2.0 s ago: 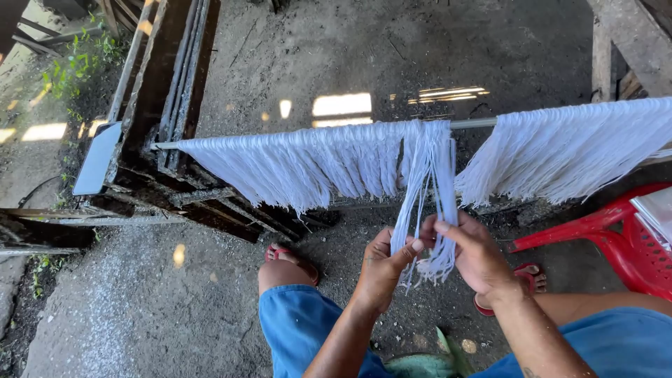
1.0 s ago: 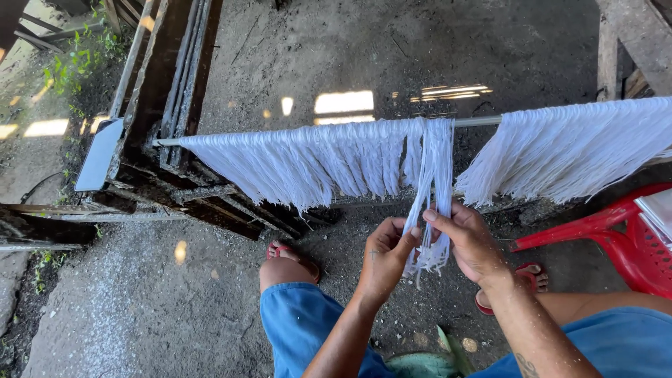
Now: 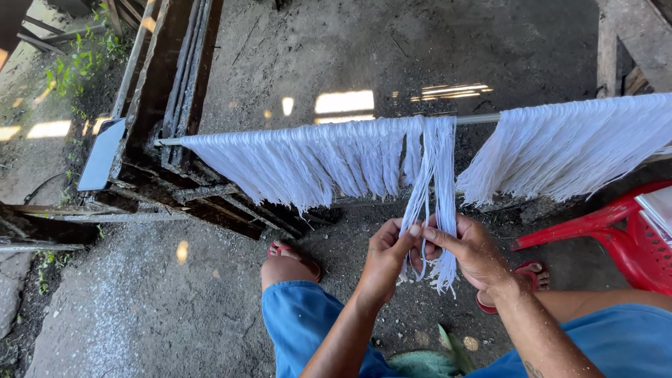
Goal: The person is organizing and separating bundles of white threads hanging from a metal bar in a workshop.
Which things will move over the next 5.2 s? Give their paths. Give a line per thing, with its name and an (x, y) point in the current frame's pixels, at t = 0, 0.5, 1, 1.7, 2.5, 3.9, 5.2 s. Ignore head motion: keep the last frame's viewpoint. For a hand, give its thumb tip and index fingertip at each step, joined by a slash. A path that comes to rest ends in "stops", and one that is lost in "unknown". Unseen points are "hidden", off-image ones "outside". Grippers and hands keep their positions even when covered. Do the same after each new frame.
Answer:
left hand: (418, 227)/(421, 228) (434, 213)/(427, 217) (393, 196)/(396, 196) (432, 220)/(429, 227) (419, 227)/(420, 234) (418, 225)/(416, 228) (437, 215)/(435, 225)
right hand: (425, 229)/(425, 230) (431, 201)/(430, 206) (449, 196)/(443, 201) (432, 213)/(434, 202) (427, 211)/(428, 216) (427, 219)/(429, 218) (439, 223)/(443, 226)

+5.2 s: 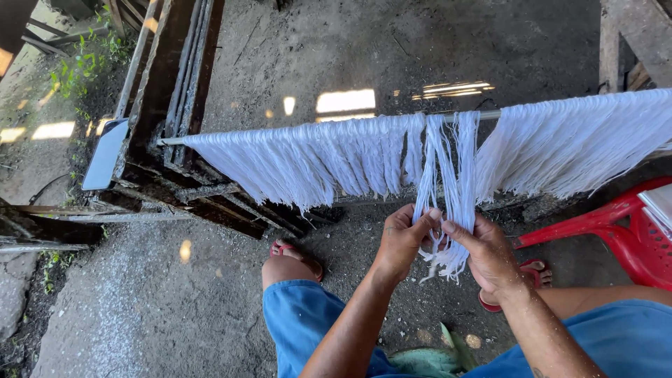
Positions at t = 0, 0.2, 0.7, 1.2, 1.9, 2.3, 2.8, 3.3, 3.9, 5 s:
left hand: (439, 211)/(437, 221) (426, 209)/(426, 218) (445, 223)/(440, 229) (421, 228)/(416, 229) (427, 236)/(422, 244) (395, 209)/(398, 213) (390, 236)/(398, 243) (396, 242)/(398, 252) (433, 206)/(430, 211) (413, 228)/(421, 241)
right hand: (440, 219)/(444, 222) (457, 216)/(453, 215) (433, 226)/(433, 230) (438, 203)/(435, 199) (434, 204)/(432, 208) (435, 211)/(435, 214) (450, 201)/(450, 197) (426, 218)/(425, 220) (434, 219)/(435, 223) (417, 216)/(418, 217)

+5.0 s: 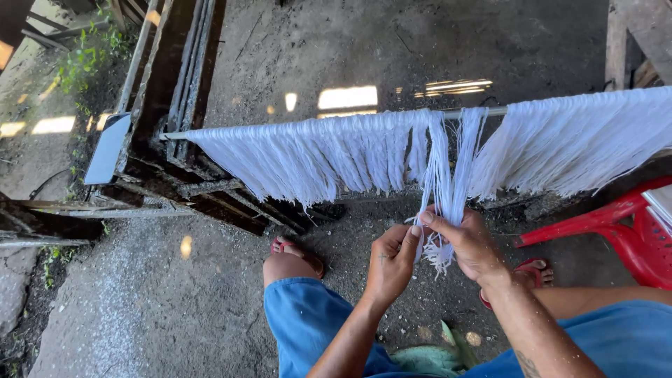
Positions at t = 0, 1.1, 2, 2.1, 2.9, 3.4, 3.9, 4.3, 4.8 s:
white thread bundle: (449, 187) (461, 188) (464, 188) (468, 189) (475, 189) (465, 188) stops
left hand: (415, 226)/(424, 240) (439, 206)/(440, 214) (414, 221)/(416, 223) (396, 215)/(399, 216) (426, 217)/(430, 223) (438, 222)/(434, 227) (438, 201)/(440, 212) (443, 196)/(446, 206) (435, 212)/(436, 220)
right hand: (420, 214)/(421, 215) (437, 224)/(440, 224) (438, 217)/(439, 216) (448, 218)/(444, 212) (460, 211)/(458, 213) (440, 215)/(443, 219) (450, 212)/(444, 225) (443, 212)/(440, 227) (435, 217)/(435, 236)

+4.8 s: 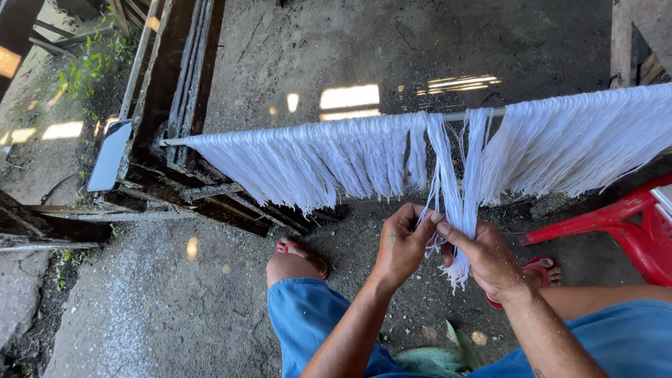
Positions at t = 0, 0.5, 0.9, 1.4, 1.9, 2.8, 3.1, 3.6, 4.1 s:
white thread bundle: (460, 191) (455, 187) (530, 165) hidden hidden hidden hidden hidden hidden
white thread bundle: hidden hidden (418, 151) (421, 142) (446, 144) (469, 156) (461, 157) (460, 170) (463, 193)
left hand: (434, 214)/(436, 223) (424, 261)/(440, 281) (403, 224)/(412, 232) (413, 134)/(418, 112) (430, 137)/(412, 116) (443, 193)/(412, 187) (441, 207)/(447, 211) (420, 226)/(426, 242) (458, 217)/(455, 217)
right hand: (434, 220)/(435, 239) (437, 216)/(424, 216) (525, 212)/(524, 228) (429, 134)/(428, 123) (451, 128)/(448, 126) (456, 204)/(439, 205) (438, 202)/(441, 201) (445, 185)/(444, 195) (463, 208)/(460, 208)

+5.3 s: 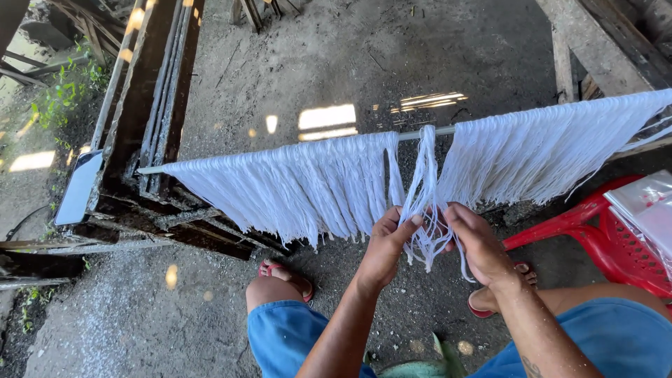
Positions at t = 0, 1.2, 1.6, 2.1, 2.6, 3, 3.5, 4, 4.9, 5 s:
white thread bundle: (424, 194) (415, 191) (420, 194) (419, 201) (411, 201) (412, 195) (408, 202) (421, 197) (419, 186) (420, 186)
left hand: (424, 212)/(420, 217) (422, 230)/(410, 240) (431, 225)/(426, 230) (429, 221)/(426, 228) (414, 229)/(412, 237) (406, 223)/(408, 229) (409, 234)/(412, 236) (430, 223)/(427, 231) (431, 211)/(426, 217) (427, 206)/(426, 205)
right hand: (447, 210)/(438, 219) (423, 231)/(421, 249) (435, 228)/(432, 225) (430, 237)/(434, 240) (434, 226)/(436, 232) (431, 225)/(434, 227) (442, 220)/(446, 221) (436, 237)/(440, 239) (434, 205)/(435, 209) (443, 201)/(443, 202)

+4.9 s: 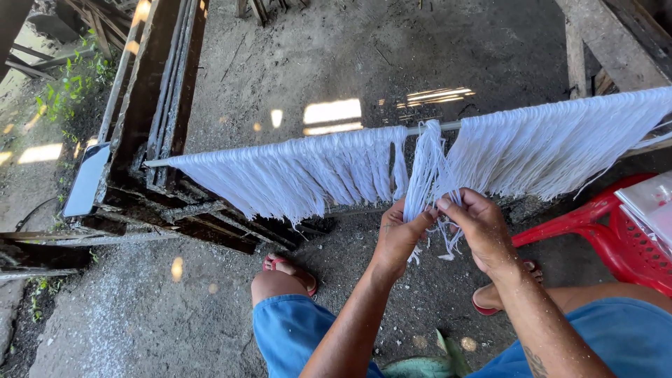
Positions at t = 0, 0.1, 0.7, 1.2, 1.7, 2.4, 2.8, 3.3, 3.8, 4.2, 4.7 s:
white thread bundle: (426, 182) (427, 181) (420, 197) (435, 194) (433, 182) (437, 195) (434, 192) (438, 196) (434, 198) (443, 185) (434, 198)
left hand: (438, 206)/(433, 213) (434, 201)/(432, 201) (422, 241)/(428, 250) (431, 225)/(426, 220) (400, 222)/(409, 224) (398, 226)/(394, 228) (405, 239)/(401, 250) (410, 234)/(407, 240) (420, 231)/(417, 236) (398, 229)/(399, 236) (427, 248)/(425, 256)
right hand: (441, 201)/(442, 205) (450, 196)/(450, 198) (436, 216)/(423, 218) (429, 213)/(430, 216) (463, 201)/(460, 208) (455, 224)/(453, 235) (446, 214)/(446, 231) (435, 215)/(421, 216) (423, 218)/(423, 222) (455, 208)/(459, 214) (427, 229)/(424, 223)

